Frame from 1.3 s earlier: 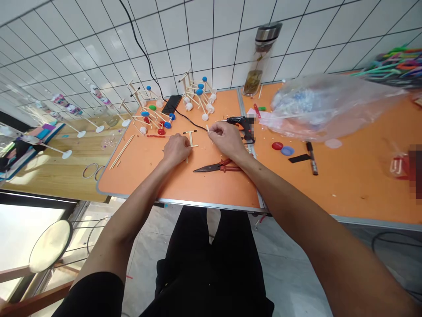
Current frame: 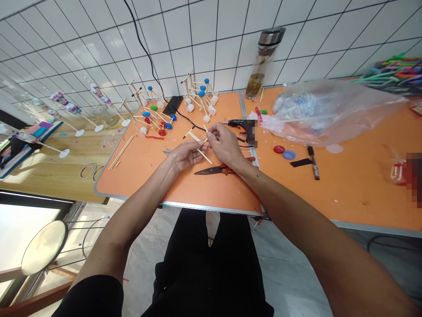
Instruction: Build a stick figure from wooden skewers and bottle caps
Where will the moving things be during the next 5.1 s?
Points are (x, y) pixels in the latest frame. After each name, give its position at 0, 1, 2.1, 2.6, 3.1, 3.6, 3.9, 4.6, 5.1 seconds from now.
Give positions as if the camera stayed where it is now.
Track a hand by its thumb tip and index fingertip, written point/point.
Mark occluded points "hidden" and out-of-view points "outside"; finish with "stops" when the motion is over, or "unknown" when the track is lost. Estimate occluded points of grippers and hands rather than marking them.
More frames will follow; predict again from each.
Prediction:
short wooden skewer piece: (207, 131) (211, 127) (209, 129) (209, 130) (209, 130) (207, 133) (207, 137) (206, 140) (207, 143)
T-shaped wooden skewer frame: (198, 145) (192, 133) stops
left hand: (204, 142)/(204, 143) (202, 131)/(200, 129) (203, 130)/(199, 129) (204, 129)/(198, 130) (203, 129)/(198, 130) (203, 132)/(197, 133) (203, 135)/(197, 136) (201, 138)/(197, 138) (201, 139)/(197, 139)
right hand: (208, 134)/(209, 135) (213, 130)/(214, 131) (214, 132)/(213, 134) (213, 132)/(211, 135) (213, 133)/(211, 135) (211, 136)/(210, 138) (208, 138)/(209, 141) (205, 140)/(206, 142) (201, 142)/(206, 143)

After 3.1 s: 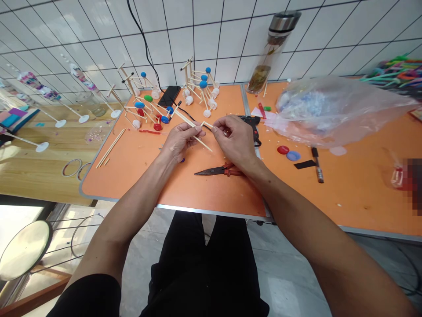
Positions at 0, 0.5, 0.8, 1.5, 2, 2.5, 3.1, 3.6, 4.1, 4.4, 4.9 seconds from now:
short wooden skewer piece: (211, 127) (209, 130) (208, 134) (207, 137) (208, 141) stops
left hand: (205, 126)/(199, 126) (206, 129)/(198, 129) (204, 132)/(198, 133) (202, 135)/(198, 135) (202, 137)/(197, 135) (201, 138)/(195, 138) (200, 137)/(198, 136) stops
right hand: (215, 130)/(214, 132) (213, 133)/(213, 136) (210, 135)/(211, 138) (206, 138)/(208, 139) (202, 139)/(208, 141) stops

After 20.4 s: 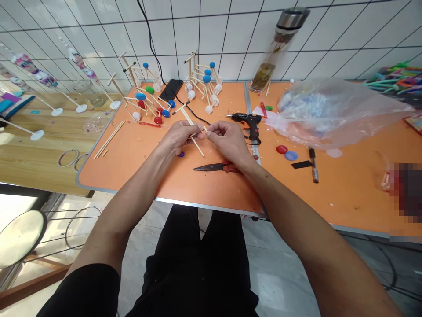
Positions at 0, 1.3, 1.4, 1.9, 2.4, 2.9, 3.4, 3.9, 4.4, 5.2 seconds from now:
left hand: (208, 129)/(201, 132) (202, 128)/(197, 130) (202, 126)/(197, 128) (207, 120)/(199, 123) (206, 121)/(199, 126) (208, 122)/(200, 127) (207, 125)/(200, 128) (208, 125)/(200, 129) (208, 125)/(200, 129) (204, 123)/(199, 125)
right hand: (207, 133)/(207, 136) (214, 124)/(211, 132) (214, 123)/(212, 130) (215, 124)/(213, 129) (203, 132)/(206, 132) (205, 133)/(206, 136) stops

